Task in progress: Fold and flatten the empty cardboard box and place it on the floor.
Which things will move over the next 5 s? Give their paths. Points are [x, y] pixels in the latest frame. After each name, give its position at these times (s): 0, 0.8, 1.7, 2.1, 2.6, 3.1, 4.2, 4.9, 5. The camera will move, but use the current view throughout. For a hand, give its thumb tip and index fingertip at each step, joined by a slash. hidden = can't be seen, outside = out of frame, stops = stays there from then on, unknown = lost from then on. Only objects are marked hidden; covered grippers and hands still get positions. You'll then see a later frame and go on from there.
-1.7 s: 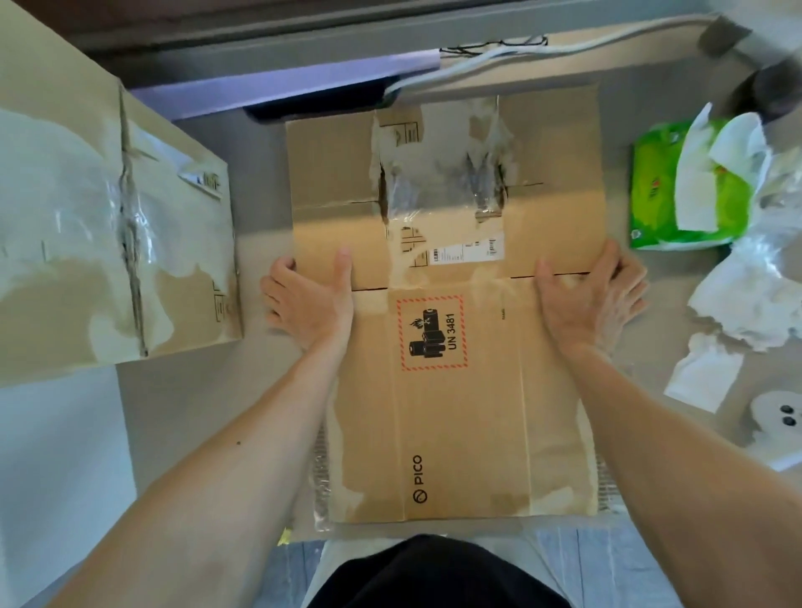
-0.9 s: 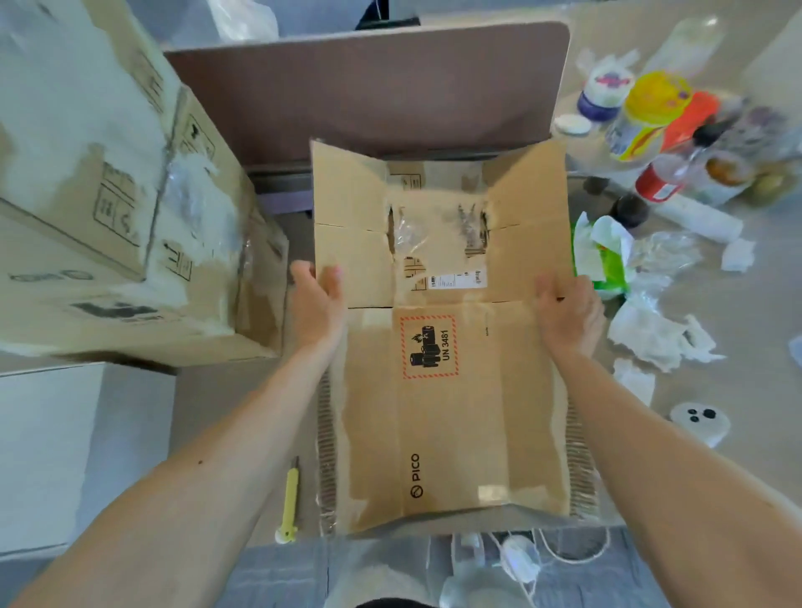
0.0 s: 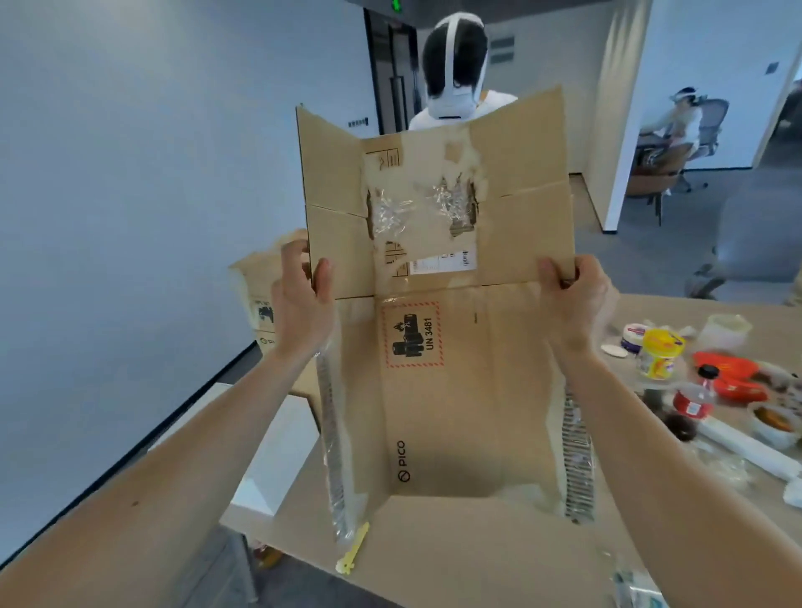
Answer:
flattened PICO cardboard box: [444, 320] outside outside outside outside outside outside outside outside
left hand: [322, 261]/[315, 252] outside outside outside outside outside outside outside outside
right hand: [548, 258]/[560, 277] [51, 296]/[47, 288] outside outside outside [4, 553]/outside [11, 574]/[14, 570] outside outside

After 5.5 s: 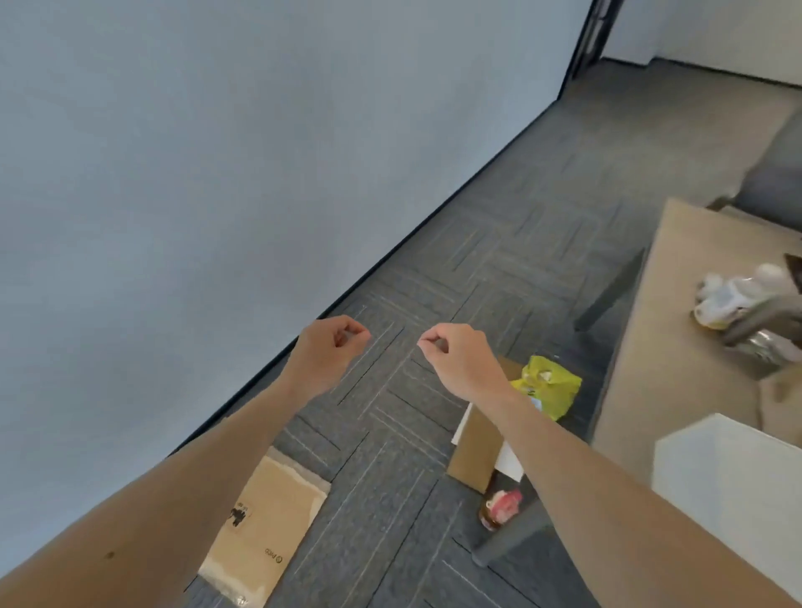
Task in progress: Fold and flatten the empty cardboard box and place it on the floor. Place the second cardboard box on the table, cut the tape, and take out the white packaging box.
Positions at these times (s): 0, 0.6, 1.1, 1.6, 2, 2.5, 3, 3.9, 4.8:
left hand: [366, 331]/[366, 343] outside outside outside outside outside unknown
right hand: [425, 340]/[418, 348] outside outside outside outside unknown

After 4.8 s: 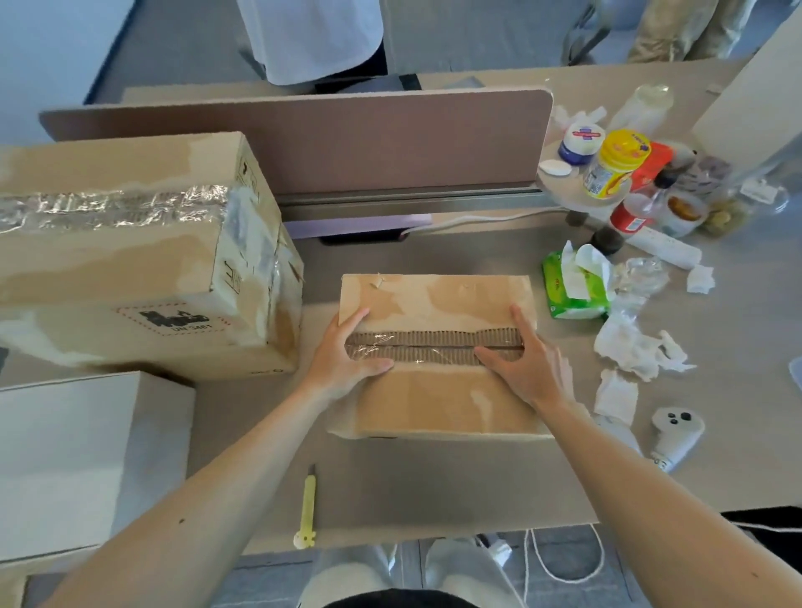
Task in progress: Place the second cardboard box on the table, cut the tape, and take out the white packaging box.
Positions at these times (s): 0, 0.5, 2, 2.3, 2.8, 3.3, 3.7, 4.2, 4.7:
taped brown cardboard box: [441, 355] [441, 369] stops
yellow utility knife: [307, 509] [307, 509] [344, 369] [360, 353] [359, 365] [363, 365] [363, 366] [369, 365] [408, 360]
left hand: [396, 362]/[370, 307] [354, 396]/[314, 366] [337, 356]/[337, 354] [348, 343]/[344, 334] [363, 399]/[343, 331] [361, 395]/[346, 327] stops
right hand: [479, 344]/[516, 302] [478, 355]/[493, 317] [340, 352]/[323, 374] [350, 339]/[335, 358] [361, 365]/[358, 363] [352, 367]/[356, 369] [354, 364]/[368, 374] [367, 359]/[377, 372] [410, 352]/[411, 359]

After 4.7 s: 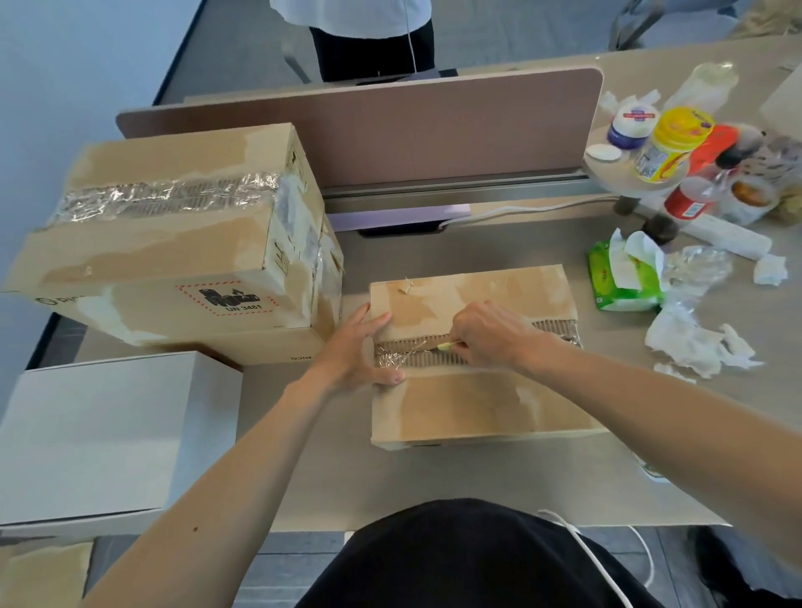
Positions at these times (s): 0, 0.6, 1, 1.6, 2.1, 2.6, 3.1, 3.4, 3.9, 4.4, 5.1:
yellow utility knife: [449, 346] [517, 340] [569, 336] [602, 337] [643, 325] [603, 336] [597, 333] [595, 334] [599, 346] [610, 360] [614, 377]
left hand: [405, 378]/[388, 310] [439, 371]/[443, 307] [473, 374]/[460, 303] [491, 364]/[458, 319] [528, 349]/[531, 286] [531, 347]/[552, 280] [535, 344]/[561, 279] [534, 344]/[559, 283] [531, 343]/[554, 278] [529, 344]/[553, 276] [525, 348]/[554, 281]
right hand: [451, 336]/[452, 344] [530, 330]/[529, 339] [579, 330]/[579, 337] [624, 329]/[618, 341] [646, 331]/[651, 349] [611, 341]/[604, 338] [605, 337]/[600, 336] [603, 338]/[597, 335] [602, 350]/[597, 352] [614, 365]/[616, 376] [622, 386]/[619, 394]

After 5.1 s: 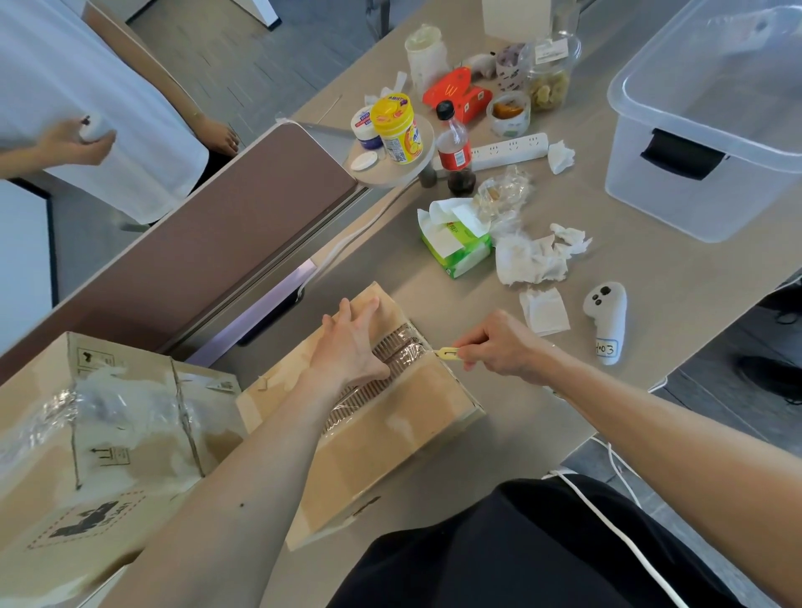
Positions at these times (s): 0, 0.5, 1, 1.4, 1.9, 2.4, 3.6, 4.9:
yellow utility knife: [450, 353] [467, 342] [376, 374] [293, 437] [227, 483] [239, 478] [240, 501] [300, 581]
left hand: [379, 372]/[372, 299] [380, 374]/[369, 305] [367, 375]/[379, 374] [303, 432]/[322, 422] [237, 466]/[243, 471] [247, 468]/[262, 481] [258, 481]/[238, 523] [305, 569]/[311, 569]
right hand: [462, 355]/[461, 365] [476, 342]/[478, 352] [379, 357]/[390, 382] [301, 413]/[309, 455] [287, 450]/[289, 410] [293, 454]/[286, 402] stops

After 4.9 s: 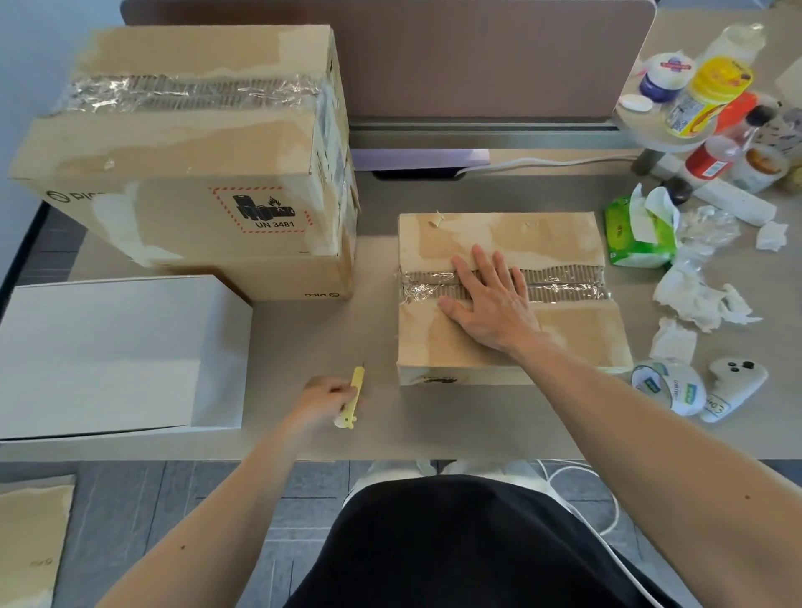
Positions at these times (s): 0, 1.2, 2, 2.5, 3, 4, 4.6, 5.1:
taped brown cardboard box: [508, 296] [509, 299] [508, 301] [502, 303] [498, 331] [503, 302] stops
yellow utility knife: [352, 396] [356, 415] stops
left hand: [353, 390]/[356, 394] [467, 263]/[439, 241] [475, 279]/[473, 214] [493, 288]/[469, 215] [488, 266]/[469, 220] [476, 176]/[483, 125] [506, 300]/[498, 241] [502, 284]/[503, 254]
right hand: [443, 297]/[456, 255] [468, 311]/[488, 284] [476, 310]/[522, 287] [531, 331]/[560, 305] [535, 348]/[564, 310] [535, 347]/[570, 302] [526, 308]/[546, 270] [538, 292]/[529, 274]

